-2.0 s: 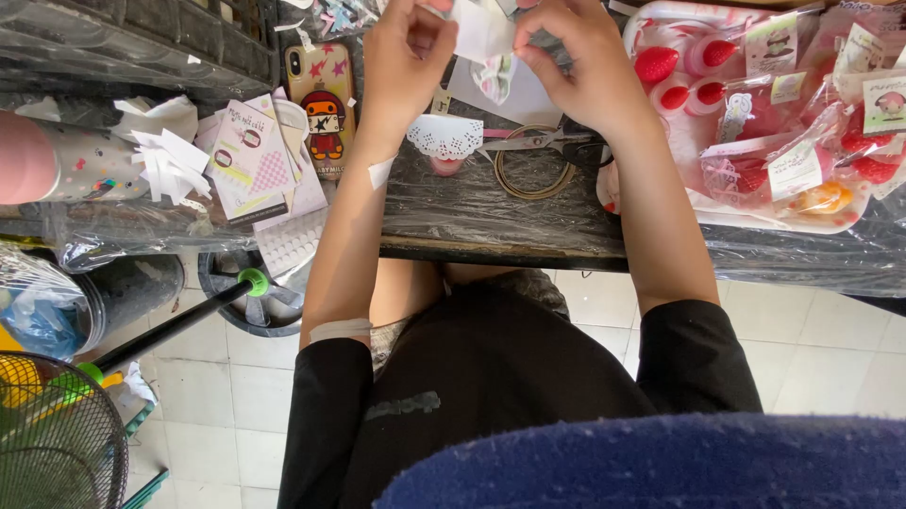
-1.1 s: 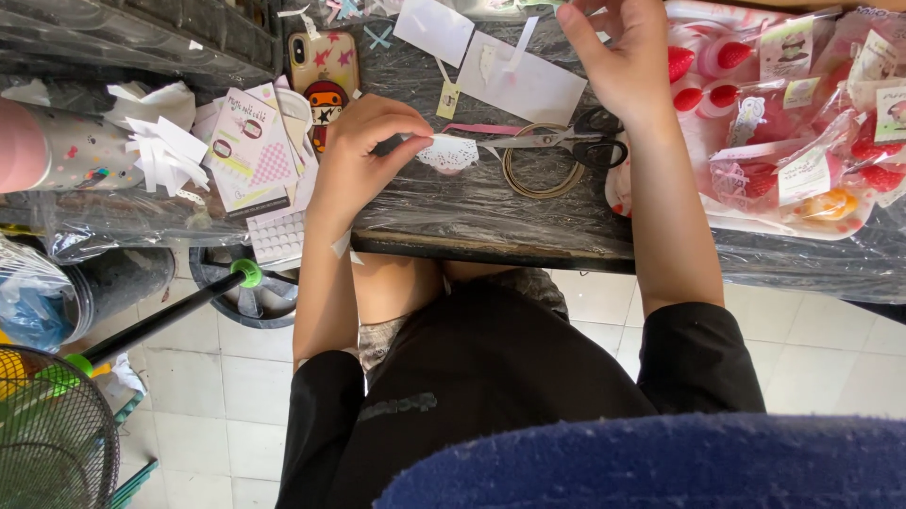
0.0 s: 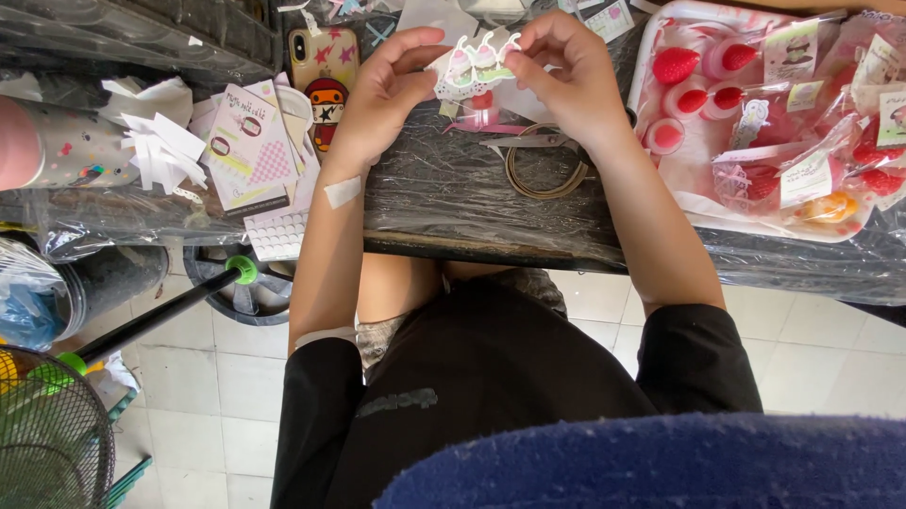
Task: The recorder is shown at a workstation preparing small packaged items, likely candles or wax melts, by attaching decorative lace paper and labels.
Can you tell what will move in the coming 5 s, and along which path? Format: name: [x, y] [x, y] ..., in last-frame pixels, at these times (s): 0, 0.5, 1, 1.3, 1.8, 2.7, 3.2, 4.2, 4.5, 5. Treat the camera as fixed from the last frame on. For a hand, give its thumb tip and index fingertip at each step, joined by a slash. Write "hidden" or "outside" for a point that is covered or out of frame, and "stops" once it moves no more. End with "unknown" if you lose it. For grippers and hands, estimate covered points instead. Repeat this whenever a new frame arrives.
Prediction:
pink and green cupcake sticker: [477, 65] [478, 76] [479, 76] [480, 76] [479, 78] [478, 83] [478, 82] [472, 74] stops
left hand: [433, 79]/[440, 34] [436, 81]/[452, 48] [436, 77]/[452, 49] [438, 77]/[453, 49] [448, 92]/[456, 53] [446, 85]/[454, 51] [450, 92]/[455, 51] [435, 73]/[445, 43] [431, 70]/[443, 41] [432, 66]/[443, 38]

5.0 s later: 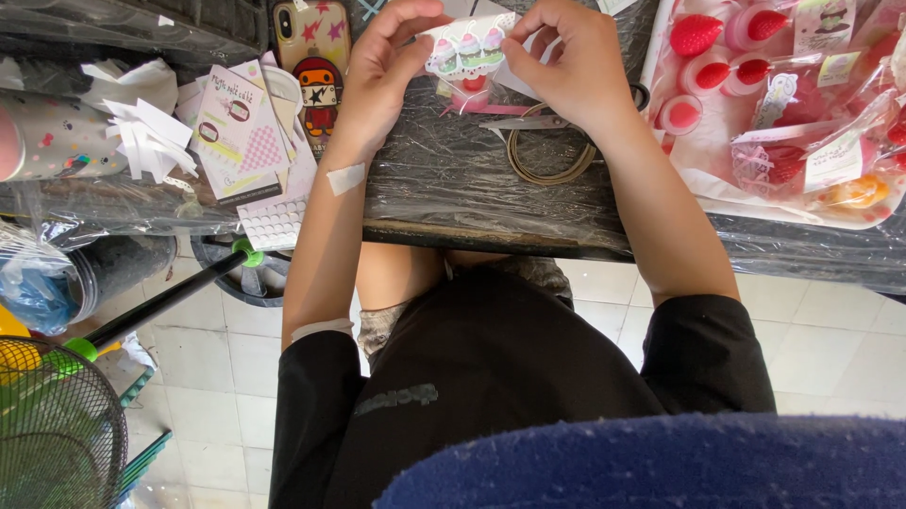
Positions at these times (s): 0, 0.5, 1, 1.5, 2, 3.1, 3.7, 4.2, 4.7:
clear bag with strawberry candle and lace paper header: [469, 64] [468, 62] [469, 61] [473, 58] [477, 69] [439, 30] [448, 36] [464, 26] [477, 42]
pink and green cupcake sticker: [469, 51] [468, 48] [468, 47] [469, 46] [483, 72] [457, 50] [496, 20] [511, 6] [498, 20]
left hand: [427, 41]/[437, 10] [428, 40]/[438, 12] [430, 39]/[435, 8] [428, 35]/[437, 6] [429, 74]/[425, 71] outside [447, 92]/outside [436, 43]/[433, 31] [461, 49]/[436, 9]
right hand: [508, 45]/[520, 40] [512, 45]/[519, 38] [512, 43]/[521, 38] [502, 39]/[525, 37] [493, 42]/[510, 34] [466, 67]/[474, 63] [507, 24]/outside [509, 29]/outside [496, 36]/outside

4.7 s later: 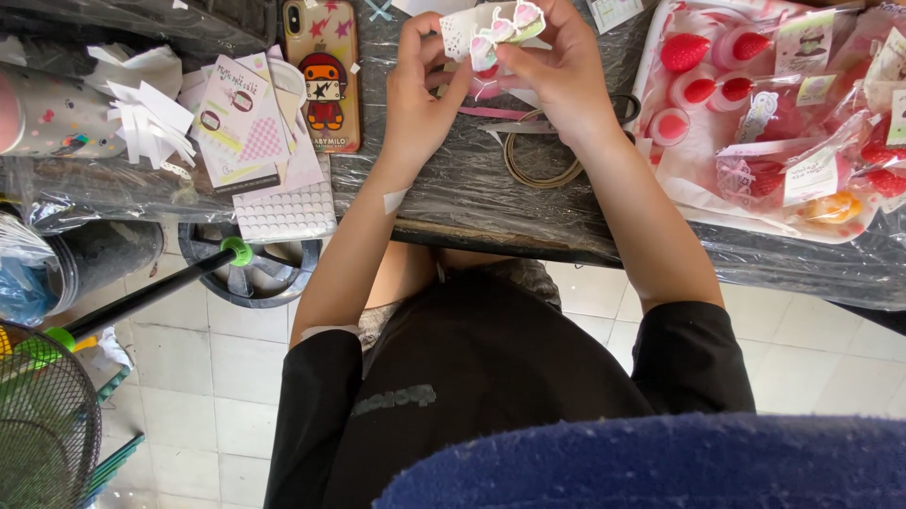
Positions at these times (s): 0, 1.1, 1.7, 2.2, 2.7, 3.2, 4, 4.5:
pink and green cupcake sticker: [505, 34] [498, 38] [497, 37] [497, 39] [497, 40] [495, 40] [492, 43] [488, 44]
left hand: [468, 59]/[447, 20] [453, 56]/[452, 30] [456, 58]/[452, 32] [468, 63]/[456, 31] [459, 57]/[455, 32] [471, 64]/[457, 35] [456, 56]/[453, 36] [445, 54]/[445, 44]
right hand: [503, 49]/[513, 9] [503, 41]/[519, 33] [502, 43]/[517, 33] [502, 44]/[523, 45] [501, 46]/[525, 47] [500, 48]/[524, 48] [501, 46]/[525, 51] [515, 32]/[518, 45]

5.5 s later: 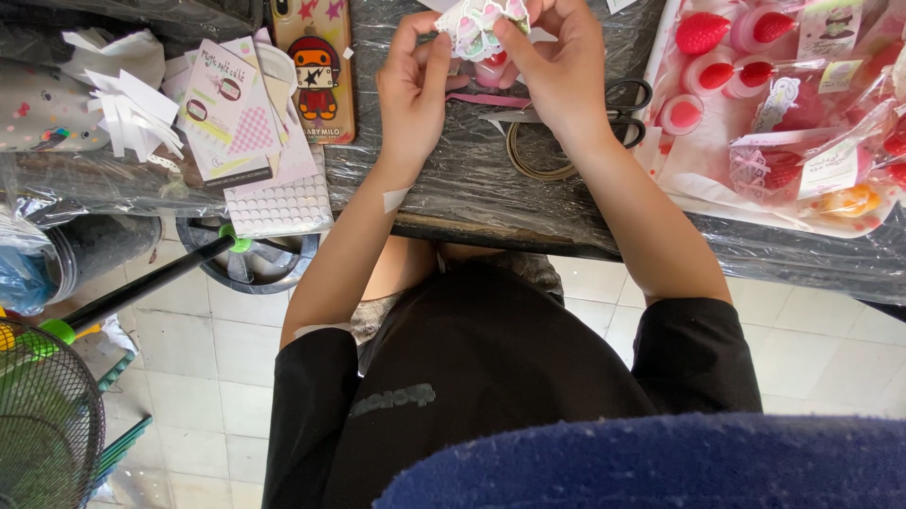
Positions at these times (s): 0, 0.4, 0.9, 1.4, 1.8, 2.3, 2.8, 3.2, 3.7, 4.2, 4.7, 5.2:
clear bag with strawberry candle and lace paper header: [484, 42] [484, 43] [483, 42] [483, 42] [483, 43] [479, 40] [471, 42] [471, 43] [473, 46] [484, 54] [479, 67] [472, 53]
pink and green cupcake sticker: [490, 23] [490, 23] [490, 23] [490, 22] [490, 20] [480, 23] [473, 26] [472, 27] [474, 31] [483, 41] [477, 54] [473, 43]
left hand: [446, 39]/[450, 22] [446, 40]/[448, 23] [454, 42]/[448, 21] [456, 44]/[446, 21] [454, 41]/[445, 24] [437, 36]/[437, 18] [424, 33]/[429, 13] [422, 34]/[430, 18] [430, 36]/[433, 16] [454, 45]/[445, 20] [457, 44]/[443, 42] [422, 26]/[433, 9]
right hand: [502, 24]/[522, 26] [502, 24]/[519, 23] [501, 24]/[519, 23] [497, 23]/[511, 13] [495, 23]/[519, 9] outside [517, 14]/outside [517, 12]/[516, 3] [513, 11]/[527, 10] [486, 51]/[494, 38] [484, 54]/[489, 25] [508, 18]/[487, 17]

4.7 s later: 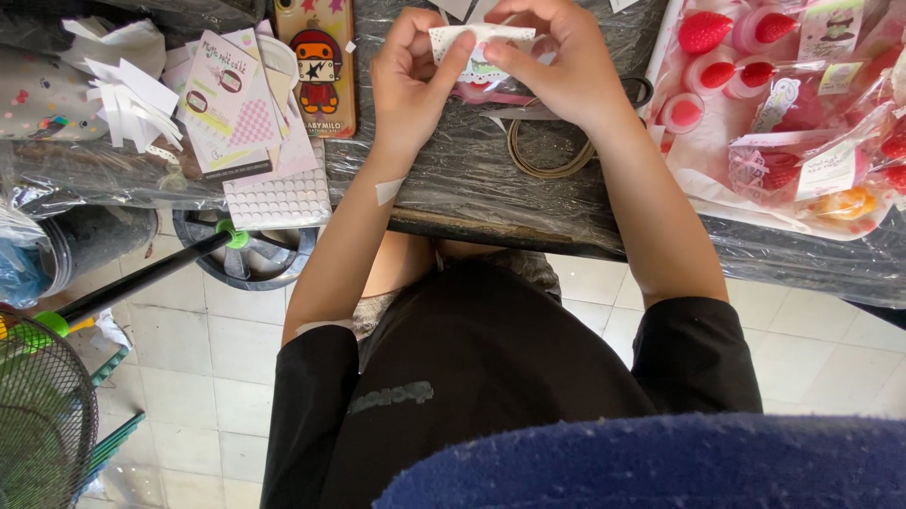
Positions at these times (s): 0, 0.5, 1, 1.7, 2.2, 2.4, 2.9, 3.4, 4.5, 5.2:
clear bag with strawberry candle and lace paper header: [486, 64] [478, 49] [487, 46] [483, 60] [495, 32] [493, 30] [460, 31] [492, 47] [469, 60] [467, 49]
pink and green cupcake sticker: [484, 51] [480, 40] [484, 48] hidden hidden hidden hidden [502, 41] [471, 51] [467, 45]
left hand: [464, 40]/[449, 38] [430, 22]/[441, 4] [461, 42]/[456, 27] [486, 73]/[475, 50] [461, 54]/outside [463, 67]/outside [444, 71]/[437, 27] [463, 86]/[461, 47] [430, 51]/[424, 29] [423, 44]/outside
right hand: [491, 51]/[496, 22] [516, 15]/[495, 14] [498, 42]/[499, 17] [503, 39]/[510, 28] [531, 28]/outside [532, 23]/outside outside [516, 31]/[513, 18] [526, 18]/outside [513, 32]/[519, 5]

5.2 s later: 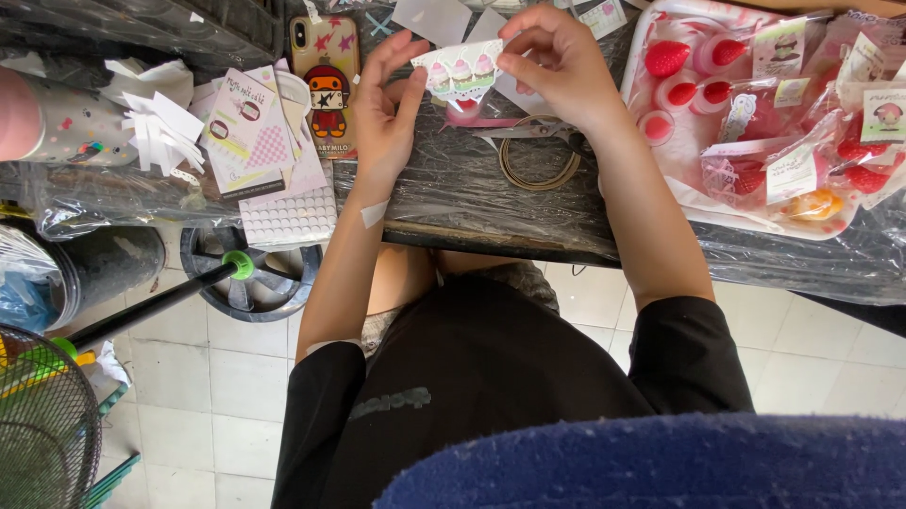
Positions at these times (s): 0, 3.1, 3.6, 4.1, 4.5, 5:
clear bag with strawberry candle and lace paper header: [462, 79] [485, 46] stops
left hand: [422, 74]/[403, 34] [406, 84]/[401, 58] unknown

